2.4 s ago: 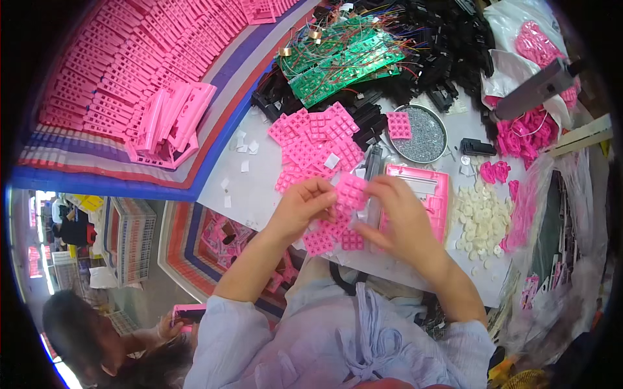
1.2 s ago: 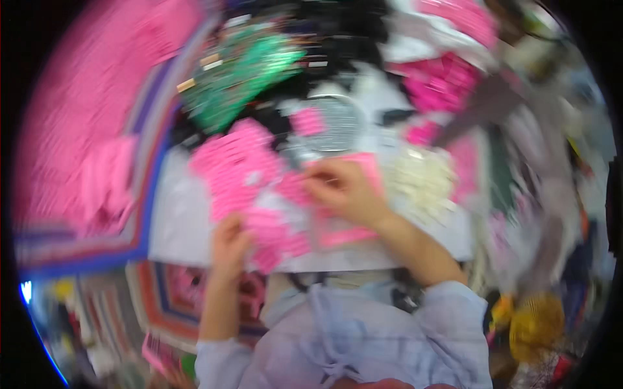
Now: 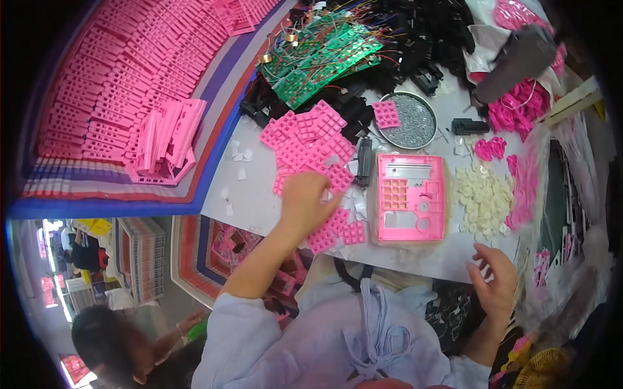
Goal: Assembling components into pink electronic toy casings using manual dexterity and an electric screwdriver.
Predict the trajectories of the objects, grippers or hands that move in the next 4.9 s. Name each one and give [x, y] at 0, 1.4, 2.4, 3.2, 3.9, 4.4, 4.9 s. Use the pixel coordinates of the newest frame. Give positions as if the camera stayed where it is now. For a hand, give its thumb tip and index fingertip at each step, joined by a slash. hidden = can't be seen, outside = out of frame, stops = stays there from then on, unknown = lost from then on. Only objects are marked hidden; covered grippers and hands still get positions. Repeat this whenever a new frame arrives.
pink rubber keypad: [338, 178] [394, 192] hidden [398, 191] stops
brown-backed circuit board with wires: hidden hidden hidden [305, 74] [343, 150] [351, 182] [342, 186]
left hand: [336, 191]/[327, 186] [360, 214]/[361, 212] [286, 91]/[273, 106] [291, 76]/[275, 79] [348, 174]/[344, 178] [336, 203]/[333, 173] [331, 208]/[351, 202]
right hand: [472, 270]/[478, 248] [400, 188]/[402, 178] [378, 246]/[388, 193] [380, 263]/[382, 232] [380, 161]/[364, 171] [378, 197]/[375, 203] [413, 187]/[401, 188]

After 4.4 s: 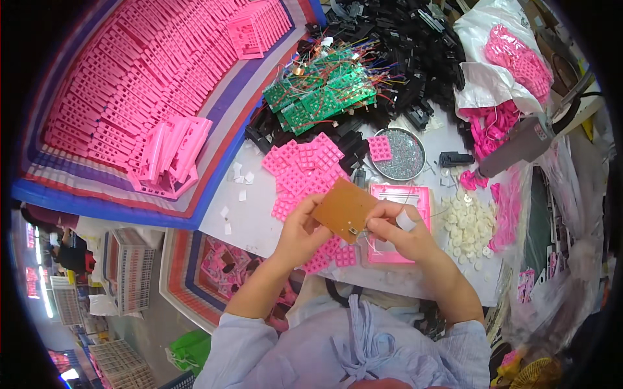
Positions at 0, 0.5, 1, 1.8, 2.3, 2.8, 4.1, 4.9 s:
brown-backed circuit board with wires: [346, 209] [338, 212] [336, 209] [347, 212] [350, 211] [347, 216] [398, 272] [383, 219]
left hand: [332, 228]/[330, 200] [327, 231]/[345, 227] [324, 221]/[349, 214] [328, 223]/[350, 222] [335, 224]/[352, 220] [329, 222]/[356, 222] [378, 295]/[387, 283] [370, 263]/[376, 238]
right hand: [370, 222]/[367, 228] [401, 214]/[390, 215] [391, 239]/[385, 236] [366, 237]/[371, 215] [381, 233]/[378, 225] [381, 238]/[372, 221] [402, 277]/[398, 264] [393, 224]/[401, 192]

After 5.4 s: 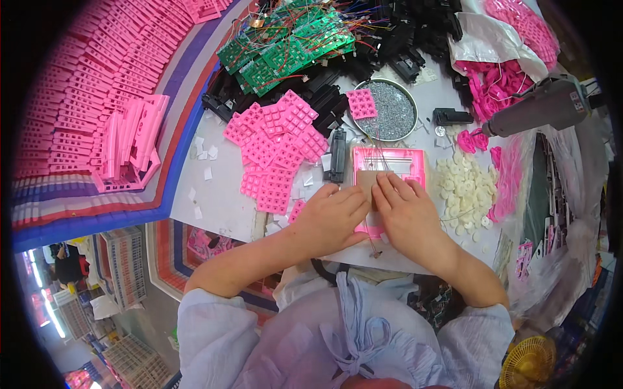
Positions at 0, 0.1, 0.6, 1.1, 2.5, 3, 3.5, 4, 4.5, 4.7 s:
grey electric screwdriver: [540, 108] [540, 108] [540, 108] [540, 108] [476, 214] [478, 206] [460, 184] [524, 187] [513, 201] [509, 199]
left hand: [363, 238]/[368, 204] [362, 237]/[367, 204] [389, 115]/[383, 112] [387, 98]/[379, 97] [370, 214]/[370, 207] [373, 217]/[376, 198] [376, 227]/[381, 200] [392, 155]/[389, 145] [392, 103]/[386, 103] [392, 94]/[388, 93]
right hand: [386, 215]/[379, 187] [386, 215]/[379, 186] [375, 222]/[371, 193] [372, 226]/[370, 196] [415, 221]/[419, 191] [418, 208]/[424, 185] [400, 182]/[411, 169] [491, 190]/[482, 148] [470, 204]/[469, 171] [459, 201]/[459, 169]

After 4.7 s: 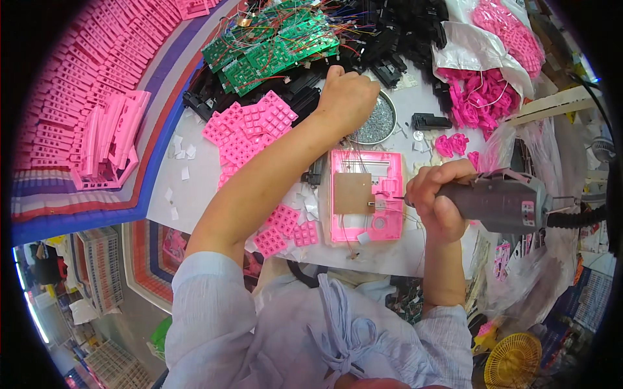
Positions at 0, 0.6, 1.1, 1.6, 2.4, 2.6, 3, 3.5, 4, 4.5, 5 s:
grey electric screwdriver: [487, 201] [482, 252] [475, 241] [420, 231] [461, 211] [450, 216] [421, 179] [448, 150] [478, 86] stops
left hand: [372, 99]/[369, 98] [350, 229]/[354, 227] [342, 223]/[345, 217] [339, 215]/[341, 209] [341, 208]/[340, 205] [342, 211]/[339, 204] [348, 235]/[346, 216] [343, 252]/[348, 238] [287, 238]/[302, 228] [335, 224]/[335, 219] [342, 223]/[339, 218]
right hand: [437, 203]/[437, 172] [447, 276]/[441, 238] [423, 252]/[424, 220] [353, 228]/[366, 215] [401, 226]/[395, 192] [380, 229]/[377, 197] [349, 181]/[359, 168] [370, 162]/[373, 137] [375, 239]/[364, 235] [351, 218]/[354, 209] [351, 218]/[355, 209]

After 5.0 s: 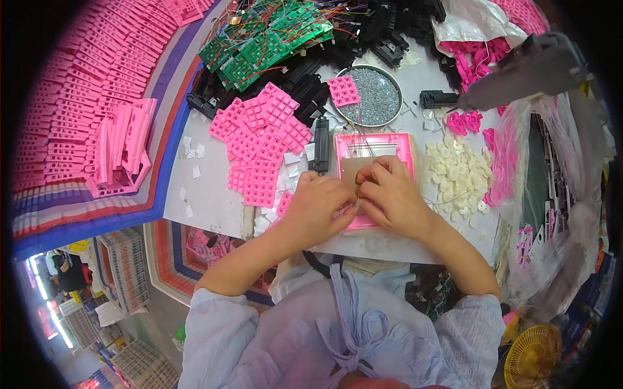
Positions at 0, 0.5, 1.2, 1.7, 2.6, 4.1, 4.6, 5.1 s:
left hand: [354, 210]/[349, 205] [345, 204]/[348, 200] [347, 209]/[346, 204] [355, 211]/[352, 205] [356, 209]/[357, 205] [355, 205]/[360, 192] [350, 219]/[359, 209] [353, 216]/[361, 207]
right hand: [363, 204]/[366, 194] [361, 204]/[366, 194] [366, 198]/[368, 186] [368, 212]/[366, 199] [367, 211]/[366, 199] [370, 220]/[366, 213] [373, 233]/[366, 217] [368, 229]/[364, 213]

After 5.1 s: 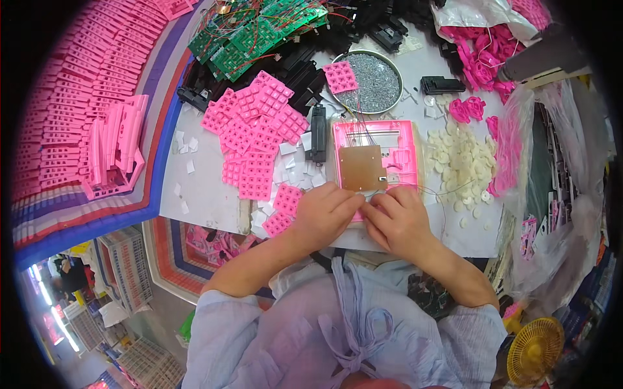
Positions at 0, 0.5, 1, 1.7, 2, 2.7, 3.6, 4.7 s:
left hand: [353, 207]/[361, 199] [353, 211]/[362, 199] [324, 213]/[321, 201] [333, 172]/[352, 186] [345, 183]/[363, 203] [373, 221]/[379, 207] [364, 209]/[365, 206] [370, 230]/[399, 213]
right hand: [369, 221]/[365, 204] [368, 223]/[365, 208] [368, 218]/[361, 197] [378, 225]/[365, 208] [392, 209]/[384, 187] [405, 207]/[403, 197] [388, 213]/[392, 208] [416, 233]/[408, 216]

